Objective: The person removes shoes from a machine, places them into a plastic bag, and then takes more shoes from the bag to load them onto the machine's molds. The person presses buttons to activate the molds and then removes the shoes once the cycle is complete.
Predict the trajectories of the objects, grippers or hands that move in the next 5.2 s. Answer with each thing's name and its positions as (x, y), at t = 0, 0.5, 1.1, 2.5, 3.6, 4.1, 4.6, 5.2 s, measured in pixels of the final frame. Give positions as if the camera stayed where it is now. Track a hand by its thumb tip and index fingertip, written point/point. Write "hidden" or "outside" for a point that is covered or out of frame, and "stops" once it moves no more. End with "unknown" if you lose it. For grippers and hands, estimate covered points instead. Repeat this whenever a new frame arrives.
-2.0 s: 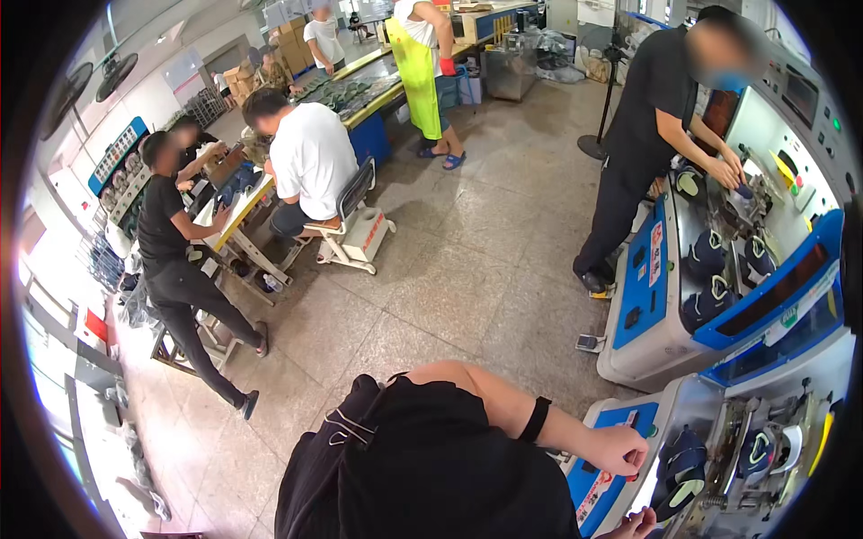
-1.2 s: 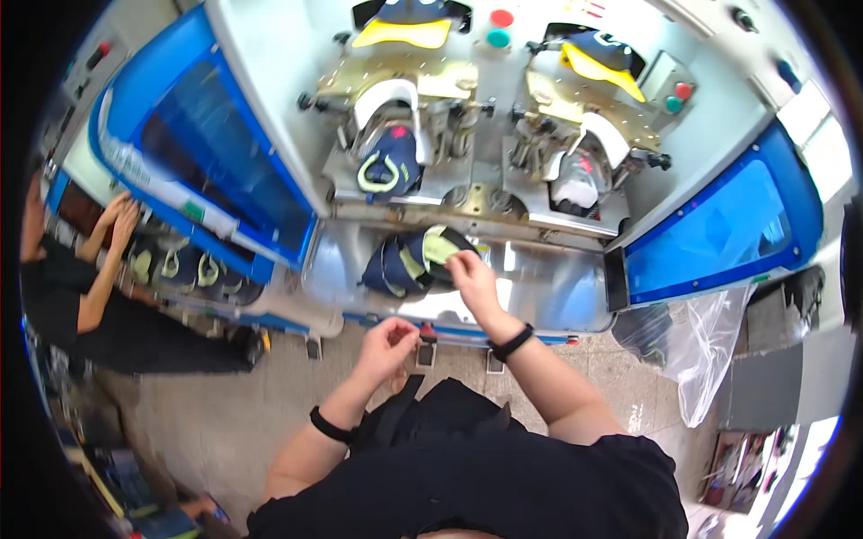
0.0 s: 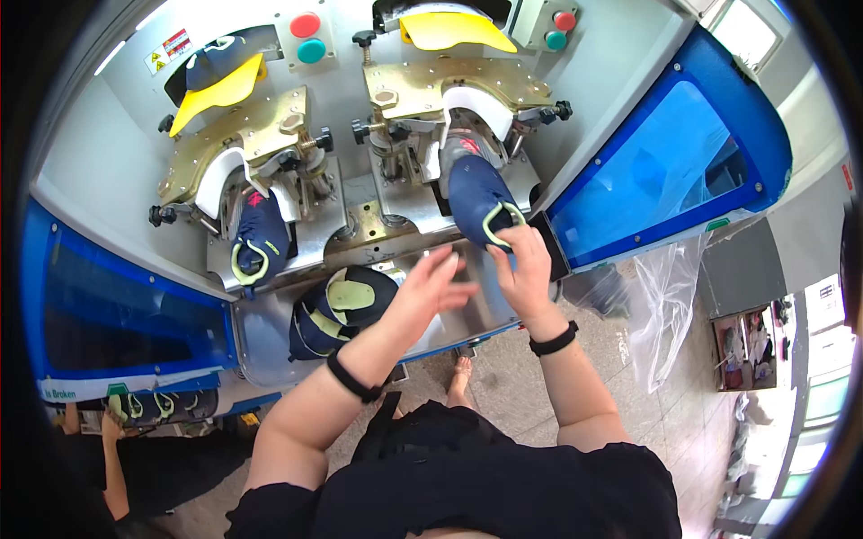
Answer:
navy shoe upper with lime lining: (483, 202) (465, 170) (465, 166) (457, 175) stops
navy shoe upper with lime lining: (353, 299) (353, 299) (353, 299) (353, 299) (374, 268) (444, 23) (414, 6) (414, 6)
left hand: (448, 259)/(452, 252) (458, 194)/(462, 202) (457, 198)/(463, 206) (454, 200)/(473, 217) (362, 281)/(379, 265) (352, 300)/(375, 294) (298, 361)/(314, 355) (291, 342)/(305, 342)
right hand: (492, 246)/(499, 238) (469, 196)/(473, 168) (462, 189)/(462, 172) (454, 193)/(456, 174) (453, 327)/(462, 294) (467, 30)/(472, 12) (518, 81)/(538, 54) (536, 68)/(552, 38)

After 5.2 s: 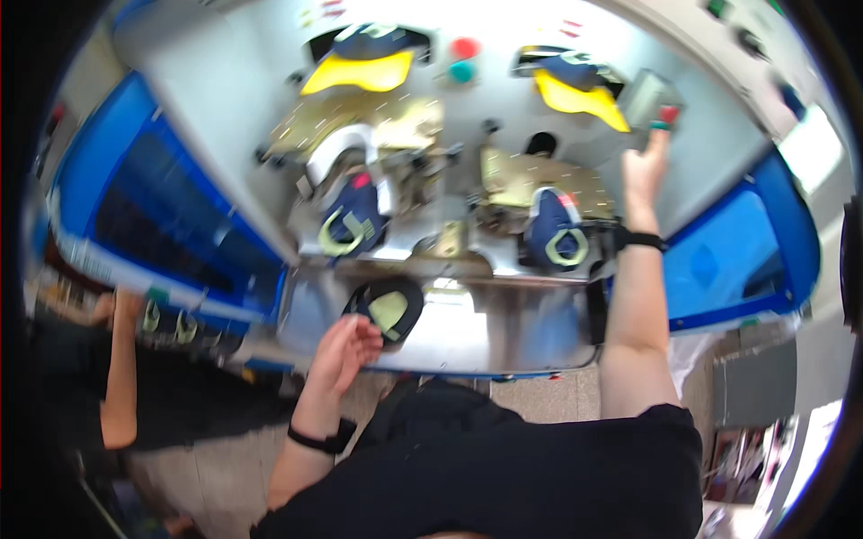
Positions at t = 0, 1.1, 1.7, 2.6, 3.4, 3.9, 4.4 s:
navy shoe upper with lime lining: (352, 216) (473, 318) (563, 321) stops
navy shoe upper with lime lining: (368, 40) hidden hidden (355, 70) (361, 208) (356, 206) (365, 212)
navy shoe upper with lime lining: (386, 309) (386, 309) (390, 307) (358, 318) stops
left hand: (349, 318)/(362, 323) (332, 299)/(335, 304) (360, 310)/(354, 310) (321, 308)/(331, 309) (345, 233)/(361, 234) (333, 225)/(351, 230) (334, 228)/(354, 243)
right hand: (640, 151)/(659, 128) (486, 368)/(480, 356) (457, 342)/(467, 319) (349, 76)/(366, 73) (349, 245)/(359, 242) (346, 236)/(368, 202) (377, 287)/(395, 277)

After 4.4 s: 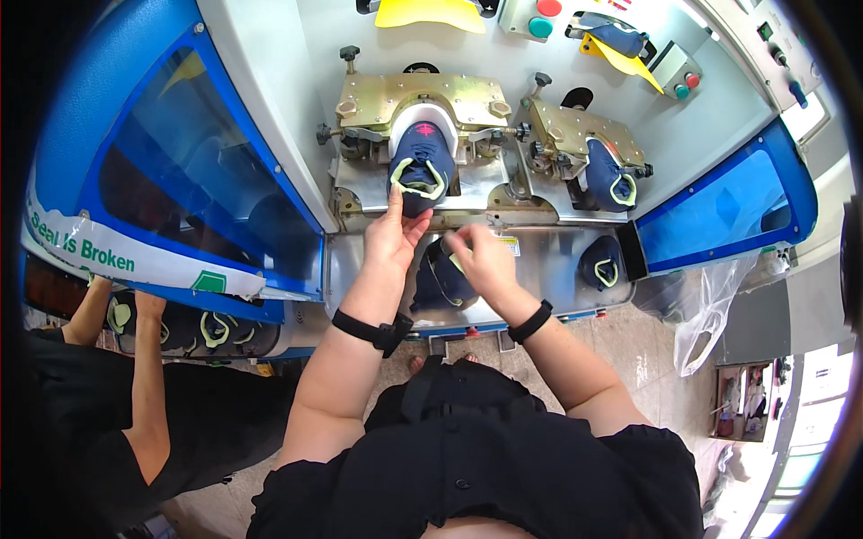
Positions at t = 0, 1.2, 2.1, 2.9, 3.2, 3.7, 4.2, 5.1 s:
navy shoe upper with lime lining: (444, 274) (415, 180) outside stops
navy shoe upper with lime lining: hidden (439, 281) (439, 281) (452, 263) stops
clear plastic bag: (697, 305) (697, 305) (697, 305) (697, 305) (695, 300) (690, 245) (680, 230) (688, 262)
left hand: (395, 184)/(412, 200) (359, 199)/(369, 185) (324, 253)/(342, 255) (425, 267)/(413, 244) (566, 295)/(575, 279) (667, 301)/(668, 295) (665, 327)/(662, 323) (667, 345)/(667, 332)
right hand: (449, 243)/(463, 231) (479, 249)/(473, 219) (510, 66)/(513, 56) (616, 320)/(615, 315) (709, 302)/(710, 293) (697, 318)/(697, 317) (692, 257)/(694, 251) (670, 323)/(663, 290)

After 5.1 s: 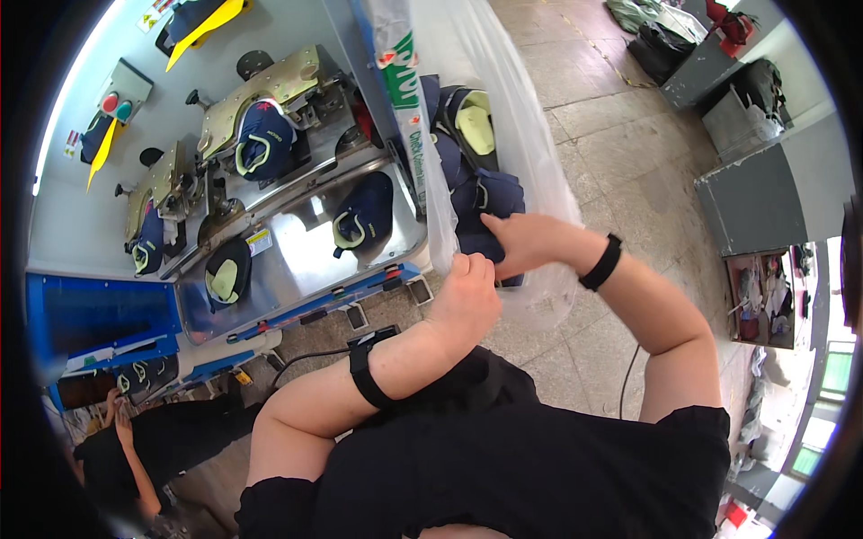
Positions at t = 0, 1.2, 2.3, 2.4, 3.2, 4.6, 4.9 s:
clear plastic bag: (492, 162) (488, 208) (521, 178) (520, 170) (463, 127) (451, 219) (451, 219)
small bunch of navy shoe uppers: (485, 216) (255, 255) (223, 271) stops
small bunch of navy shoe uppers: hidden hidden hidden hidden (479, 183) (271, 255) (260, 260)
left hand: (475, 307)/(470, 288) (251, 308)/(239, 315) (434, 341)/(462, 321) (454, 327)/(488, 306) (483, 268)/(476, 227) (284, 273)/(260, 265) (261, 263)/(253, 267)
right hand: (498, 263)/(482, 213) (233, 255)/(258, 215) (508, 232)/(510, 228) (501, 231)/(503, 226) (502, 185)/(519, 165) (472, 90)/(457, 94) (520, 130)/(515, 133)

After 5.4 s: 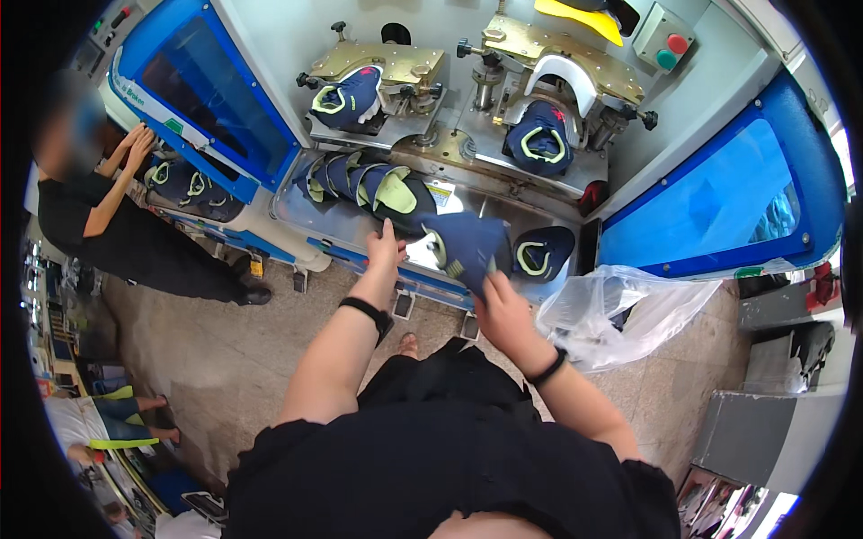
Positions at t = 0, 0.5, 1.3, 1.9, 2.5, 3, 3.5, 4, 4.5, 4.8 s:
clear plastic bag: (627, 317) (627, 317) (655, 256) (640, 261) (708, 269) (664, 329) stops
small bunch of navy shoe uppers: (392, 195) (382, 181) stops
small bunch of navy shoe uppers: (467, 248) (434, 201) stops
large stack of nested navy shoe uppers: hidden hidden (632, 295) (606, 282) (688, 284) (673, 313) (647, 352) (432, 283) (376, 220) (483, 241)
left hand: (389, 219)/(380, 230) (382, 238)/(371, 223) (597, 327)/(602, 317) (591, 362)/(592, 349) (642, 293)/(659, 241) (678, 388)/(707, 351) (599, 386)/(624, 334) (421, 320)/(393, 271) (366, 254)/(357, 216) (470, 262)/(466, 239)
right hand: (476, 303)/(483, 280) (427, 253)/(433, 222) (647, 320)/(652, 311) (595, 317)/(605, 295) (693, 332)/(711, 322) (702, 361)/(754, 363) (642, 409)/(695, 378) (466, 336)/(512, 253) (394, 271)/(432, 211) (502, 260)/(523, 214)

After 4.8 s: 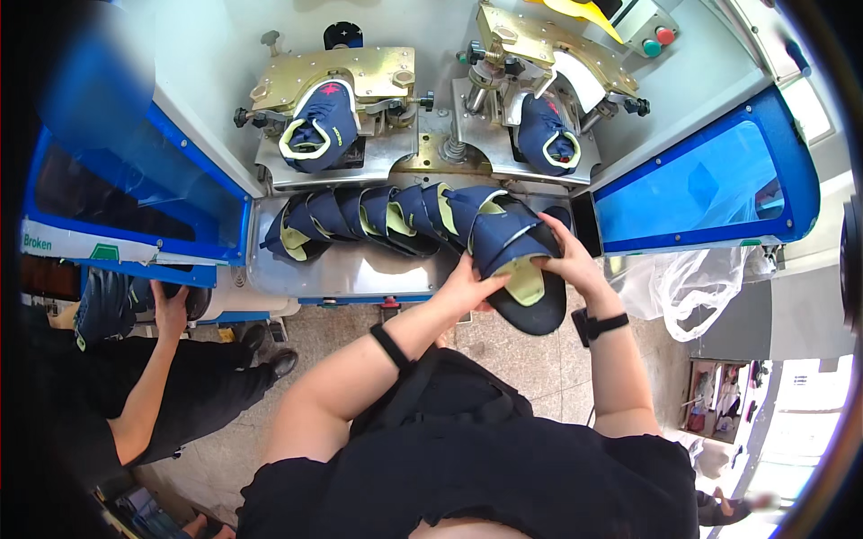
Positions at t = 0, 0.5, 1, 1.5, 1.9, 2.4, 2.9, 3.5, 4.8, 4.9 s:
navy shoe upper with lime lining: (320, 127) (320, 127) (336, 119) (566, 242) stops
navy shoe upper with lime lining: outside outside outside outside outside outside outside (303, 26) (323, 119) (322, 118)
large stack of nested navy shoe uppers: (506, 249) (468, 221) (474, 218) (474, 218) (459, 215) (466, 220) stops
left hand: (506, 276)/(482, 249) (388, 247)/(364, 238) (289, 204)/(291, 202) (428, 268)/(422, 266) (501, 273)/(512, 258) (488, 284)/(495, 265) (442, 259)/(437, 243) (304, 205)/(326, 196) (303, 155)/(322, 155) (304, 157)/(323, 157)
right hand: (532, 263)/(535, 212) (515, 229)/(511, 196) (320, 183)/(325, 150) (534, 300)/(551, 293) (546, 272)/(561, 268) (563, 273)/(591, 257) outside (316, 70)/(323, 58) (301, 158)/(304, 124) (299, 157)/(305, 122)

